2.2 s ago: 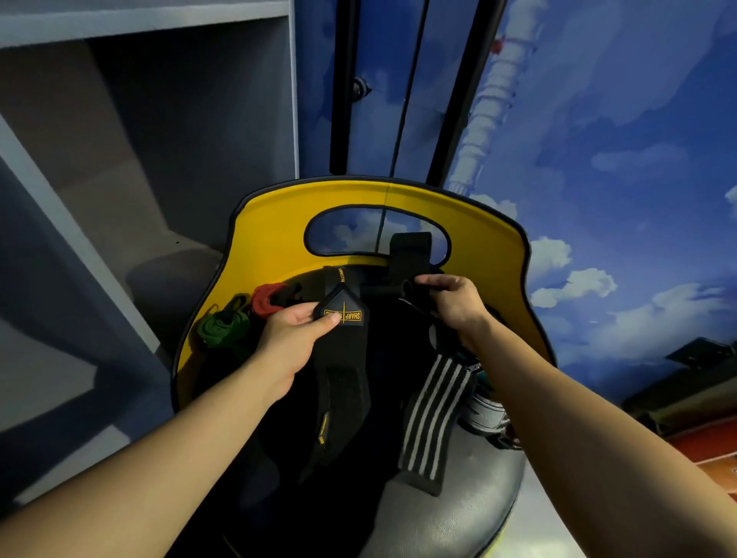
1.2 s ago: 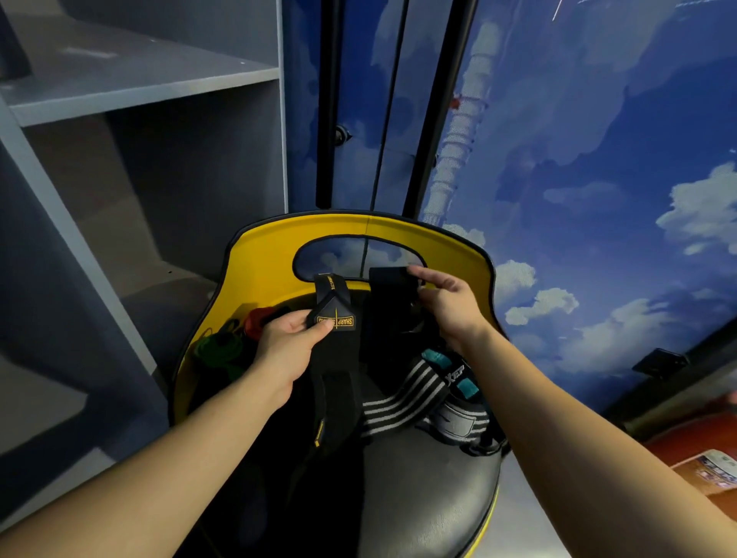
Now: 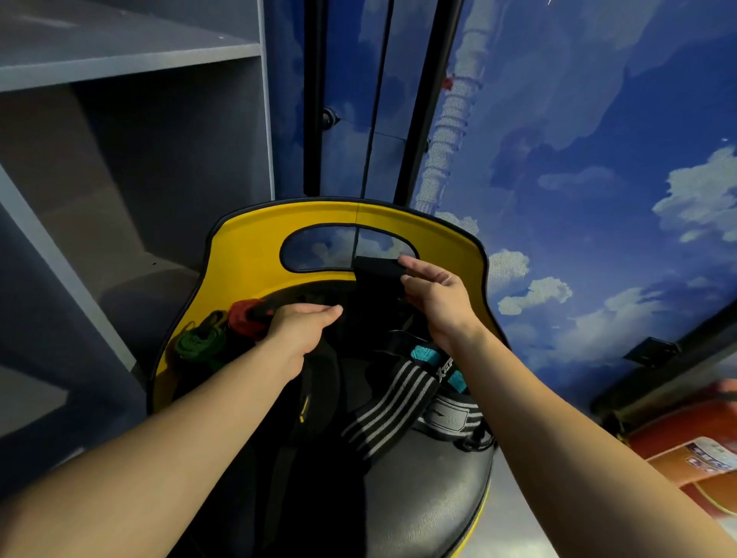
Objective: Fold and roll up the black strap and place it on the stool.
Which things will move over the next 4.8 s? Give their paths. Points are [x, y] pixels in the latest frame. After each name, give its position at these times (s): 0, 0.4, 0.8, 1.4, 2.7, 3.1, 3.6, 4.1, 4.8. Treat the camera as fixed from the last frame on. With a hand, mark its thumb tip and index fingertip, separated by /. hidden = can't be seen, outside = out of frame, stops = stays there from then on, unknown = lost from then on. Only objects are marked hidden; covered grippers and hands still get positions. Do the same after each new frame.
black wrist strap with yellow logo: [316, 385] [313, 387] [311, 384] [304, 395] [282, 366] [255, 366] [258, 346] [212, 438] [284, 437]
black wrist strap with yellow logo: [378, 299] [385, 294] [397, 284] [402, 290] [429, 298] [429, 307] [414, 368] [379, 428] [356, 439]
left hand: [341, 305]/[334, 305] [340, 314]/[336, 314] [338, 316]/[337, 317] [336, 332]/[331, 336] [268, 272]/[296, 251] [238, 220]/[273, 187] [225, 110]/[230, 24] unknown
right hand: [402, 282]/[399, 260] [407, 282]/[409, 258] [421, 271]/[429, 246] [441, 266]/[448, 246] [447, 207]/[455, 225] [471, 178]/[489, 170] [515, 93]/[492, 26] [525, 30]/outside unknown

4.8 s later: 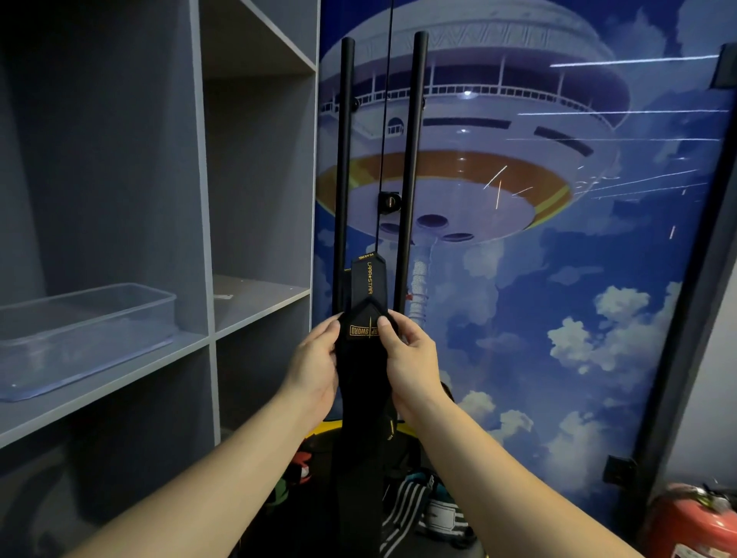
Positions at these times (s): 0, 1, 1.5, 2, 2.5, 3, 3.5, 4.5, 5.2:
black wrist strap with yellow logo: [355, 408] [343, 418] [346, 435] [351, 485] [346, 555] [339, 526] [338, 494] [331, 528] outside
black wrist strap with yellow logo: [367, 408] [358, 418] [354, 435] [355, 485] [348, 555] [341, 525] [340, 494] [333, 528] outside
left hand: [338, 325]/[355, 318] [345, 335]/[351, 318] [334, 334]/[344, 330] [338, 359]/[347, 361] [336, 444]/[340, 446] [330, 443]/[324, 443] [325, 433]/[327, 431] [318, 420]/[323, 443] outside
right hand: [379, 319]/[378, 309] [371, 327]/[365, 315] [375, 333]/[364, 327] [379, 354]/[370, 351] [368, 435]/[360, 438] [355, 439]/[348, 440] [354, 432]/[350, 428] [357, 447]/[351, 449] outside

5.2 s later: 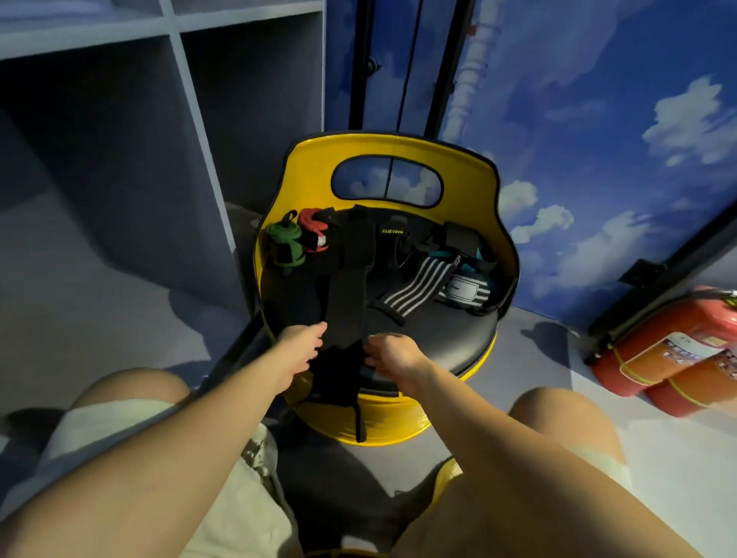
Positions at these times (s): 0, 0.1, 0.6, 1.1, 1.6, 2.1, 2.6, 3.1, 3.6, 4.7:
black wrist strap with yellow logo: [346, 311] [345, 309] [347, 306] [352, 307] [353, 301] [353, 299] [354, 298] [353, 300] [354, 300] [352, 293]
black wrist strap with yellow logo: [347, 311] [346, 309] [348, 306] [353, 307] [354, 301] [355, 299] [355, 298] [354, 300] [355, 300] [353, 293]
left hand: [326, 325]/[322, 333] [325, 337]/[321, 340] [325, 376]/[320, 366] [342, 389]/[331, 377] [340, 378]/[343, 378] [348, 382]/[348, 375] [351, 382]/[340, 376] [343, 377]/[339, 374] [346, 375]/[342, 366] [349, 366]/[343, 344]
right hand: [372, 341]/[362, 345] [373, 353]/[368, 355] [366, 378]/[368, 362] [378, 369]/[373, 367] [370, 380]/[363, 367] [370, 380]/[364, 368] [367, 377]/[363, 376] [369, 384]/[364, 371] [371, 370]/[370, 356] [371, 366]/[369, 344]

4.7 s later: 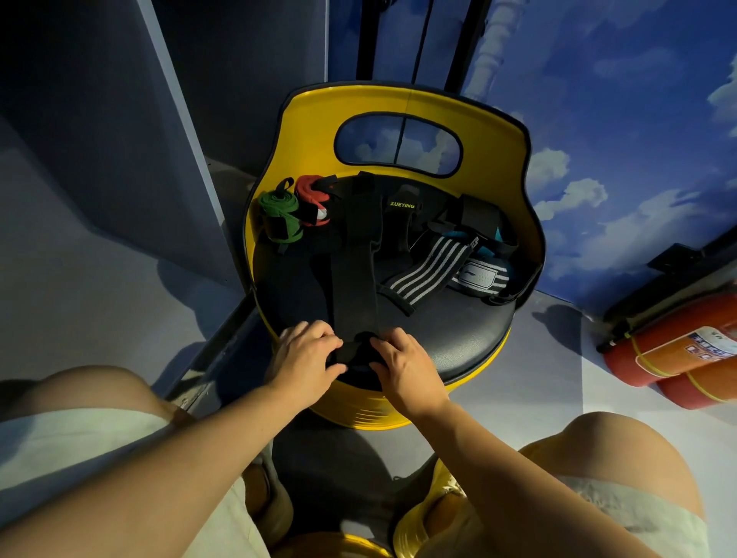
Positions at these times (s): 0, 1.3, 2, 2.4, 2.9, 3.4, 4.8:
black wrist strap with yellow logo: [355, 276] [357, 263] [360, 267] [361, 262] [360, 259] [362, 252] [361, 253]
black wrist strap with yellow logo: [356, 276] [358, 263] [361, 267] [362, 262] [361, 259] [363, 252] [362, 253]
left hand: [348, 361]/[342, 335] [346, 328]/[337, 308] [338, 329]/[334, 312] [341, 306]/[340, 298] [339, 312]/[335, 295] [340, 295]/[331, 294] [341, 280]/[341, 309]
right hand: [373, 361]/[372, 336] [378, 343]/[377, 312] [370, 346]/[376, 317] [374, 318]/[379, 307] [378, 307]/[380, 299] [375, 289]/[381, 300] [373, 292]/[383, 293]

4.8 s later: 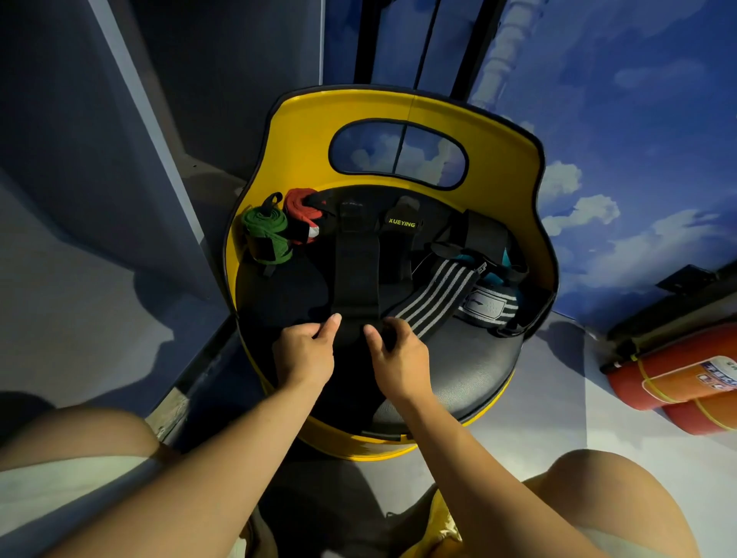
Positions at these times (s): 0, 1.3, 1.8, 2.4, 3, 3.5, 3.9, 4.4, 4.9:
black wrist strap with yellow logo: [357, 282] [353, 281] [343, 304] [346, 292] [344, 310] [346, 306] [343, 302] [346, 326] [347, 298]
black wrist strap with yellow logo: [358, 282] [354, 281] [345, 304] [347, 292] [346, 310] [347, 306] [344, 302] [347, 326] [348, 298]
left hand: [333, 312]/[333, 345] [331, 309]/[325, 317] [327, 360]/[313, 336] [333, 306]/[323, 333] [326, 345]/[310, 337] [330, 317]/[307, 320] [331, 320]/[320, 315] [327, 343]/[328, 342] [328, 292]/[324, 313]
right hand: [369, 326]/[381, 325] [373, 316]/[374, 320] [364, 359]/[371, 342] [365, 316]/[383, 317] [361, 352]/[367, 342] [364, 322]/[377, 340] [368, 318]/[369, 312] [363, 351]/[365, 345] [370, 299]/[371, 313]

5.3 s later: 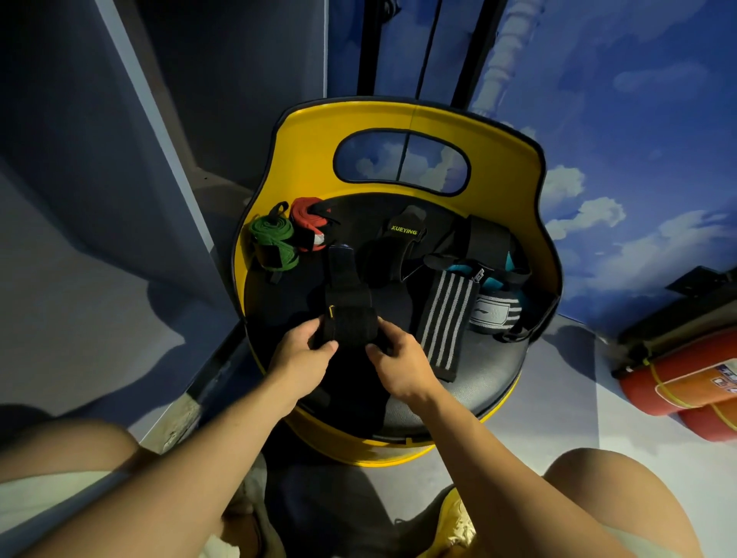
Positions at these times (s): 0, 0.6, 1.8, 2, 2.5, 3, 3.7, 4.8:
black wrist strap with yellow logo: [349, 316] [348, 310] [398, 240] [402, 243] [417, 249] [410, 238] [412, 239] [419, 231]
black wrist strap with yellow logo: [350, 316] [349, 310] [399, 240] [403, 243] [420, 247] [412, 238] [415, 239] [421, 232]
left hand: [334, 343]/[331, 319] [334, 302]/[326, 337] [382, 253]/[378, 221] [391, 261]/[380, 228] [408, 269]/[406, 238] [408, 244]/[397, 226] [400, 226]/[392, 222] [422, 220]/[404, 222]
right hand: [368, 346]/[366, 317] [368, 309]/[378, 342] [426, 249]/[426, 223] [423, 262]/[427, 228] [441, 221]/[445, 206] [453, 231]/[435, 215] [420, 255]/[448, 251] [423, 246]/[427, 236]

